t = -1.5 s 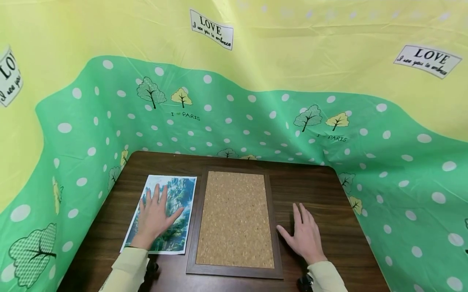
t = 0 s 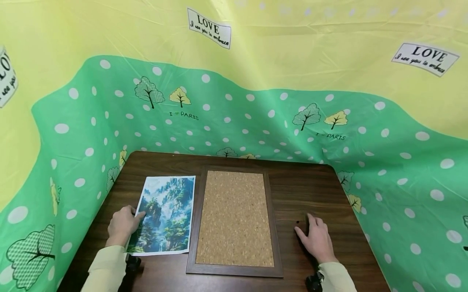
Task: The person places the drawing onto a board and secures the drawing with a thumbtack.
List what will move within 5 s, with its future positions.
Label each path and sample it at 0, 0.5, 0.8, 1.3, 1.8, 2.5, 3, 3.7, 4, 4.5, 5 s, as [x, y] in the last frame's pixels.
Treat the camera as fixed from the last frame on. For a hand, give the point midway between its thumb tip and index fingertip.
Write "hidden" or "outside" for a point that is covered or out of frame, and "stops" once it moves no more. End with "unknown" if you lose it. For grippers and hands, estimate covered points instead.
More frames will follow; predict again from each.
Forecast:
landscape drawing on paper: [164, 213] [163, 215] [161, 214] [156, 213] [158, 208] [189, 210] [202, 211] [221, 213] [226, 213] [233, 213] [237, 214]
left hand: [143, 215] [142, 221] [140, 220] [136, 217] [138, 213] [171, 212] [183, 215] [202, 214] [207, 215] [214, 216] [218, 219]

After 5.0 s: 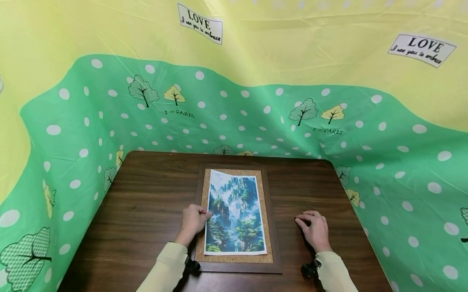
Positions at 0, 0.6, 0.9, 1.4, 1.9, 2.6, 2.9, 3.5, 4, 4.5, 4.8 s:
small thumbtack: [295, 217] [295, 217] [291, 215] [281, 207] [263, 199] [248, 193] [243, 187] [239, 182] [237, 180] stops
right hand: [305, 220] [303, 221] [300, 218] [290, 210] [271, 202] [255, 195] [250, 190] [246, 184] [244, 182] stops

